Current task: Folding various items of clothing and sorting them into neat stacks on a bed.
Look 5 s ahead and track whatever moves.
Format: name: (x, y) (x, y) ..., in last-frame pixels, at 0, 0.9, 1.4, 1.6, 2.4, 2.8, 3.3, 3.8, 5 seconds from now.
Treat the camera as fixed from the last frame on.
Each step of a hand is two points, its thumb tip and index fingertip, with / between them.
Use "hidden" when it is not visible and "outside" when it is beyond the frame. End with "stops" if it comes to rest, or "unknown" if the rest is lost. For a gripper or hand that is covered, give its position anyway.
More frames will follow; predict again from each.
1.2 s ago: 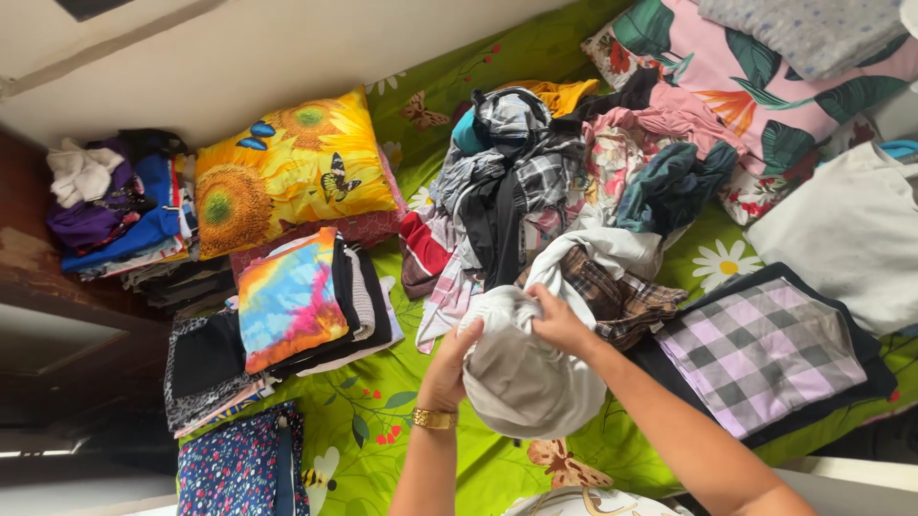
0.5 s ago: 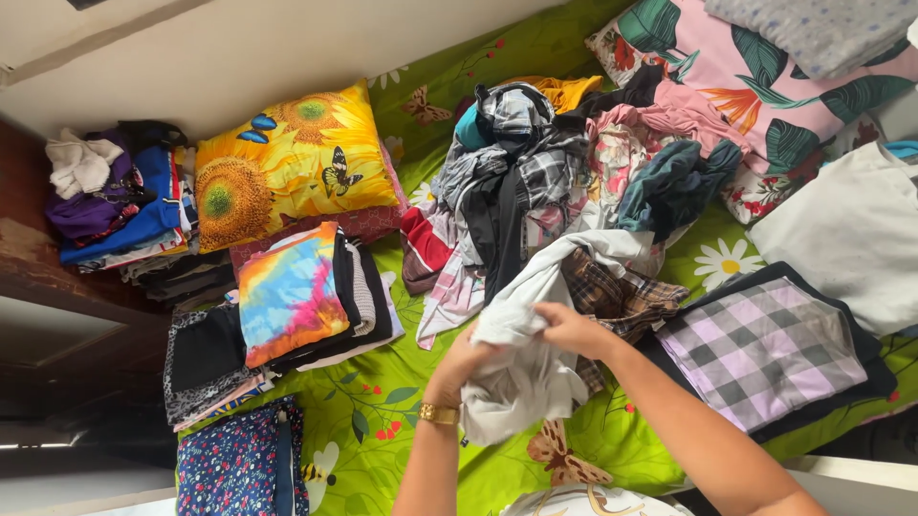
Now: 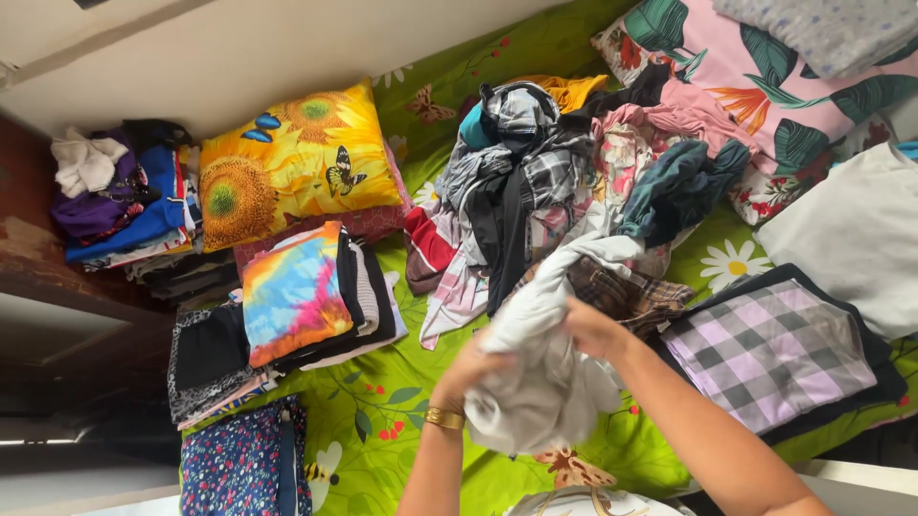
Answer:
left hand: (513, 354)/(522, 338) (521, 378)/(527, 348) (528, 385)/(534, 362) (505, 354)/(518, 333) (513, 368)/(521, 337) (528, 382)/(537, 355) (517, 375)/(521, 342) (483, 347)/(491, 327) (494, 344)/(496, 333)
right hand: (549, 344)/(524, 315) (550, 322)/(527, 318) (547, 324)/(527, 320) (545, 387)/(517, 358) (550, 359)/(532, 332) (549, 332)/(530, 323) (547, 351)/(526, 325) (534, 379)/(507, 349) (527, 373)/(512, 338)

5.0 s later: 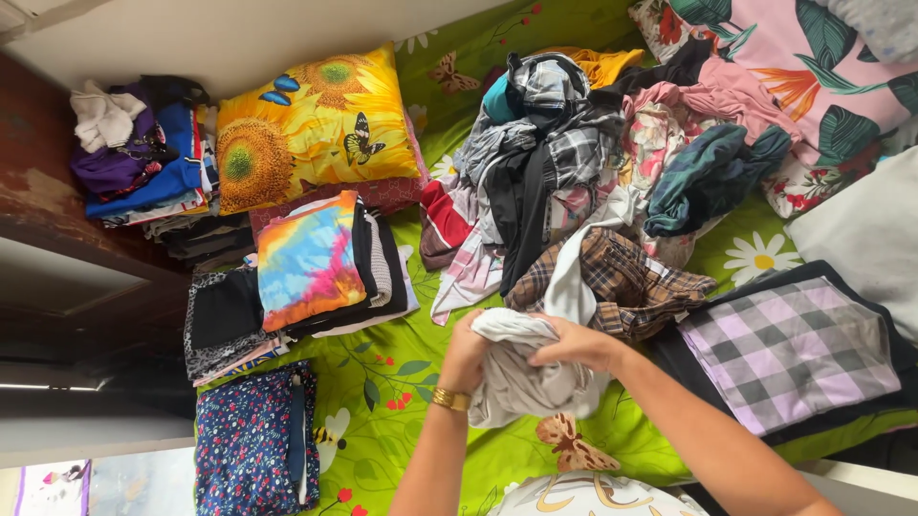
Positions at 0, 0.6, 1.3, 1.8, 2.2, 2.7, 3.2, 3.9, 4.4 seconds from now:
white garment: (534, 361) (541, 356) (554, 370) (546, 350) (548, 319) (553, 328) (540, 326) (513, 340) (503, 340)
left hand: (504, 324)/(507, 314) (522, 338)/(525, 327) (541, 377)/(550, 343) (520, 333)/(516, 313) (418, 301)/(423, 298) (393, 355)/(387, 360) (378, 314)/(382, 320) (437, 299)/(451, 303) (531, 350)/(514, 298)
right hand: (536, 355)/(524, 319) (534, 344)/(537, 312) (548, 324)/(534, 317) (569, 328)/(529, 322) (582, 296)/(564, 297) (619, 273)/(604, 272) (588, 285)/(575, 284) (572, 311)/(567, 295) (522, 340)/(514, 327)

